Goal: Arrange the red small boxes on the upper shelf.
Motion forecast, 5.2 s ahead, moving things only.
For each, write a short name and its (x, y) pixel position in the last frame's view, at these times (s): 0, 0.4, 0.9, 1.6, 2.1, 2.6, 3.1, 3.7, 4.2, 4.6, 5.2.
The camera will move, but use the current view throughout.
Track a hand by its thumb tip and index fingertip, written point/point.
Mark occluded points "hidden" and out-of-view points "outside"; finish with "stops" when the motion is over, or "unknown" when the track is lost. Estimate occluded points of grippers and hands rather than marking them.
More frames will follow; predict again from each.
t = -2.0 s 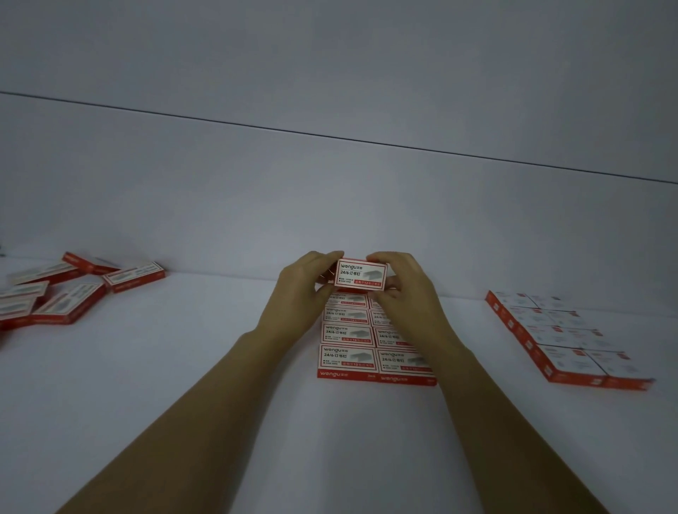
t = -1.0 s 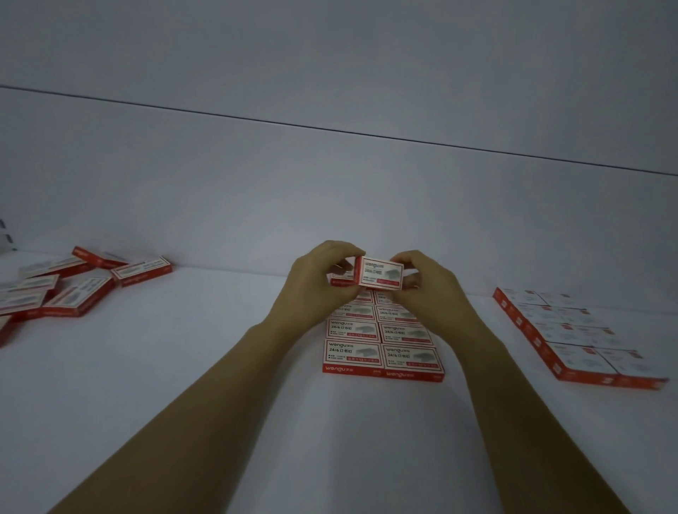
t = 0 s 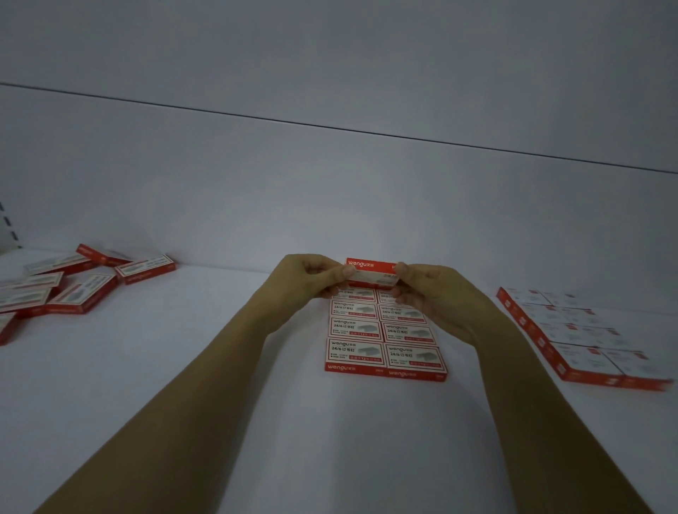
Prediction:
small red and white staple box: (372, 272) (367, 270) (368, 260) (358, 297) (356, 289) hidden hidden hidden (354, 291) stops
small red and white staple box: (5, 326) (5, 326) (5, 326) (5, 326) (5, 326) (5, 326) (5, 326) (19, 338) (232, 272) (348, 273) (357, 268)
left hand: (350, 267)/(351, 275) (354, 288)/(347, 262) (349, 265)/(345, 250) (338, 295)/(328, 267) (344, 293)/(347, 290) (242, 290)/(232, 281) outside outside (186, 292)/(188, 273) (332, 276)/(334, 271) (339, 271)/(342, 243)
right hand: (395, 268)/(380, 280) (378, 288)/(382, 255) (379, 266)/(381, 253) (373, 303)/(373, 281) (369, 295)/(369, 283) (300, 284)/(306, 264) outside/(2, 311) outside (228, 289)/(228, 256) (356, 283)/(352, 253) (369, 278)/(365, 248)

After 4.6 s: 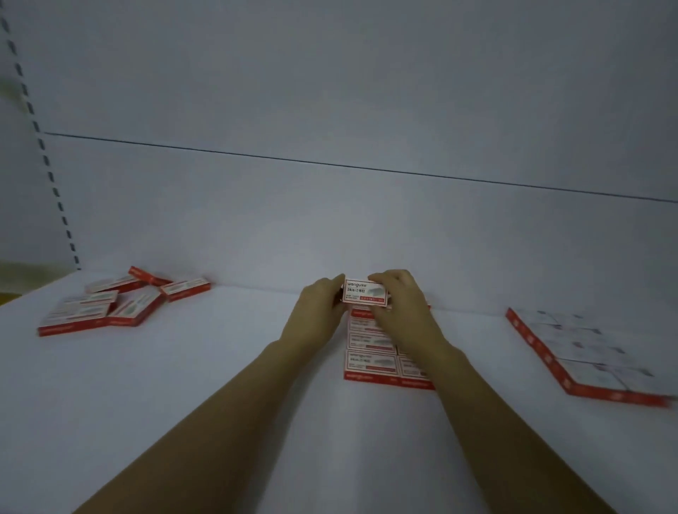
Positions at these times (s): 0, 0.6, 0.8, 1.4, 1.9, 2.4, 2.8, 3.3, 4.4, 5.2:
small red and white staple box: (364, 293) (372, 288) (375, 282) (378, 285) (377, 276) (371, 277) (357, 285) (377, 291) (375, 280) (420, 314)
left hand: (351, 295)/(352, 290) (357, 291)/(359, 265) (359, 283)/(361, 262) (358, 267)/(357, 295) (359, 277)/(356, 284) (361, 293)/(358, 271) (363, 306)/(366, 280) (380, 306)/(380, 275) (357, 290)/(356, 262) (360, 309)/(357, 296)
right hand: (372, 301)/(368, 274) (384, 297)/(379, 270) (386, 291)/(388, 264) (395, 265)/(381, 286) (399, 265)/(384, 272) (375, 289)/(382, 254) (349, 299)/(352, 266) (370, 310)/(376, 286) (384, 287)/(391, 256) (421, 322)/(425, 306)

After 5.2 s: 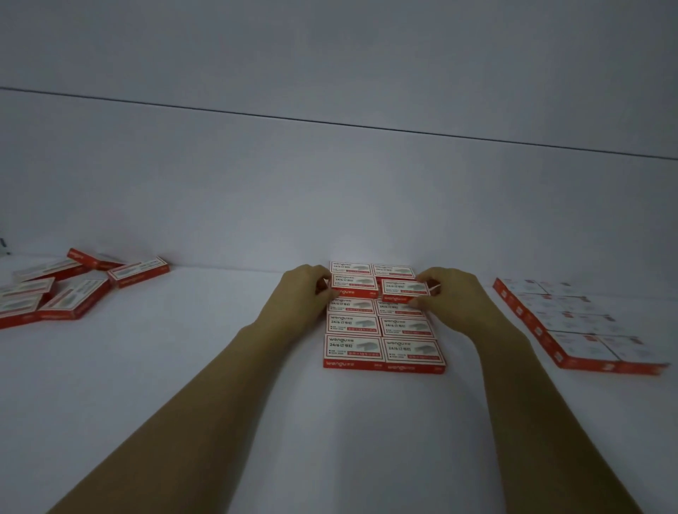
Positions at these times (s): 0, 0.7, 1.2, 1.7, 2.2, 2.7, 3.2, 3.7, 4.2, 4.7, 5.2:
small red and white staple box: (75, 297) (75, 297) (75, 297) (75, 297) (131, 301) (185, 305) (330, 274) (370, 268) (376, 259) (374, 267) (363, 261)
left hand: (339, 287)/(336, 273) (341, 286)/(341, 280) (195, 296)/(191, 283) outside outside (92, 327)/(88, 312) (309, 287)/(307, 267) (354, 278)/(351, 246) (360, 254)/(358, 267) (357, 257)/(353, 275) (360, 290)/(360, 263)
right hand: (406, 298)/(410, 280) (397, 295)/(407, 274) (289, 279)/(290, 258) (68, 312)/(67, 280) (84, 306)/(65, 299) (185, 315)/(194, 286) (334, 283)/(331, 255) (383, 277)/(384, 241) (400, 244)/(389, 262) (399, 251)/(380, 267) (361, 275)/(367, 228)

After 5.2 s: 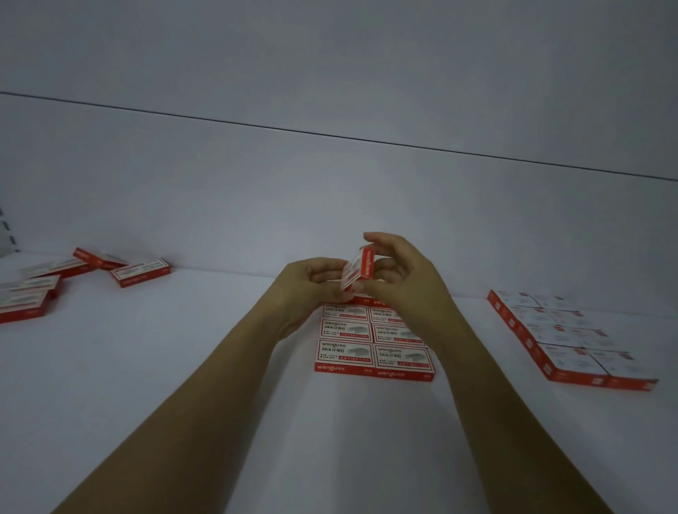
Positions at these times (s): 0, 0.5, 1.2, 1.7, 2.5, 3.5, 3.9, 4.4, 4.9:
small red and white staple box: (357, 268) (358, 265) (371, 271) (365, 261) (364, 279) (359, 281) (358, 273) (350, 309) (350, 306)
left hand: (353, 296)/(354, 270) (348, 292)/(347, 262) (363, 280)/(361, 249) (351, 266)/(344, 245) (347, 264)/(348, 279) (345, 299)/(340, 268) (343, 288)/(337, 262) (307, 312)/(305, 292) (335, 302)/(335, 302)
right hand: (354, 281)/(361, 237) (365, 277)/(370, 245) (375, 281)/(388, 261) (375, 264)/(385, 251) (383, 272)/(374, 290) (372, 303)/(377, 269) (366, 297)/(371, 253) (357, 322)/(364, 292) (361, 314)/(359, 291)

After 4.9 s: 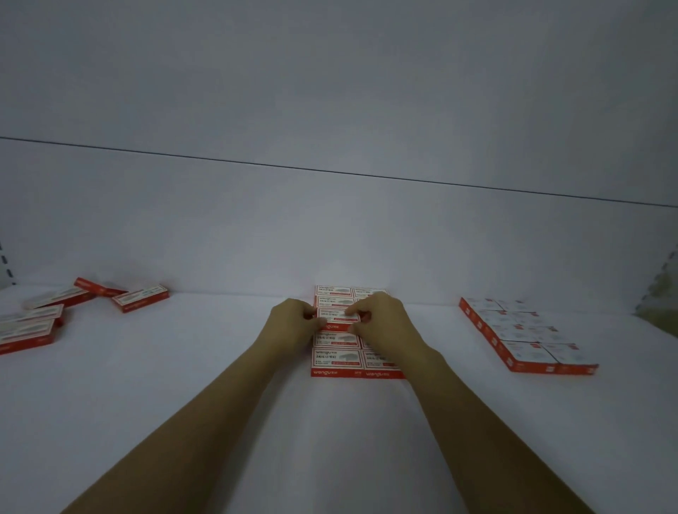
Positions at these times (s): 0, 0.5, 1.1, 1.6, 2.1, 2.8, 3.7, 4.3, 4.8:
small red and white staple box: (24, 336) (24, 336) (24, 336) (23, 344) (170, 325) (362, 296) (364, 299) (364, 286) (360, 286)
left hand: (326, 315)/(325, 316) (287, 311)/(276, 312) outside outside (74, 335)/(65, 319) (345, 299)/(349, 288) (353, 275)/(349, 311) (351, 308)/(351, 286) (351, 307)/(349, 275)
right hand: (349, 324)/(346, 304) (311, 310)/(314, 297) (74, 341)/(77, 318) (25, 348)/(25, 328) (177, 331)/(176, 298) (373, 304)/(368, 281) (382, 278)/(363, 304) (372, 294)/(374, 262) (365, 296)/(373, 266)

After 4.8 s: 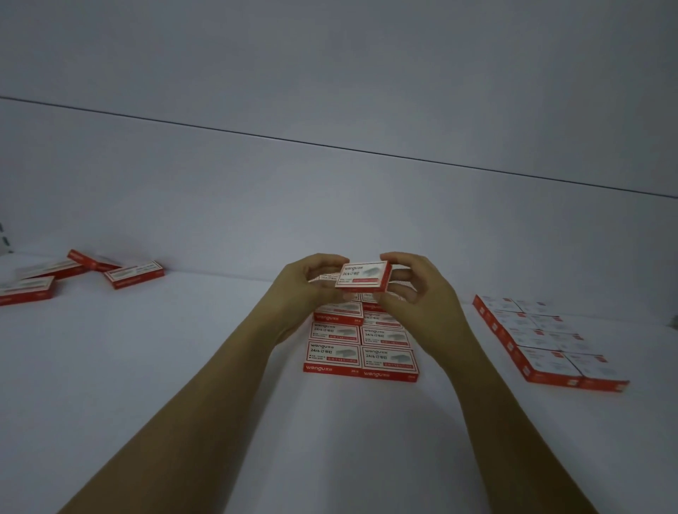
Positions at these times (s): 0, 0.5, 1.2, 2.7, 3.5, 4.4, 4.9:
small red and white staple box: (363, 277) (370, 286) (369, 283) (372, 318) stops
small red and white staple box: (28, 290) (28, 290) (28, 290) (28, 290) (33, 298) (302, 271) (347, 284)
left hand: (352, 298)/(352, 264) (376, 304)/(380, 265) (352, 290)/(351, 262) (107, 300)/(94, 292) outside (276, 285)/(277, 253) (324, 295)/(330, 266)
right hand: (368, 288)/(379, 255) (365, 314)/(373, 287) (378, 288)/(386, 263) (195, 295)/(206, 274) (25, 299)/(36, 278) (307, 278)/(305, 252) (352, 292)/(356, 259)

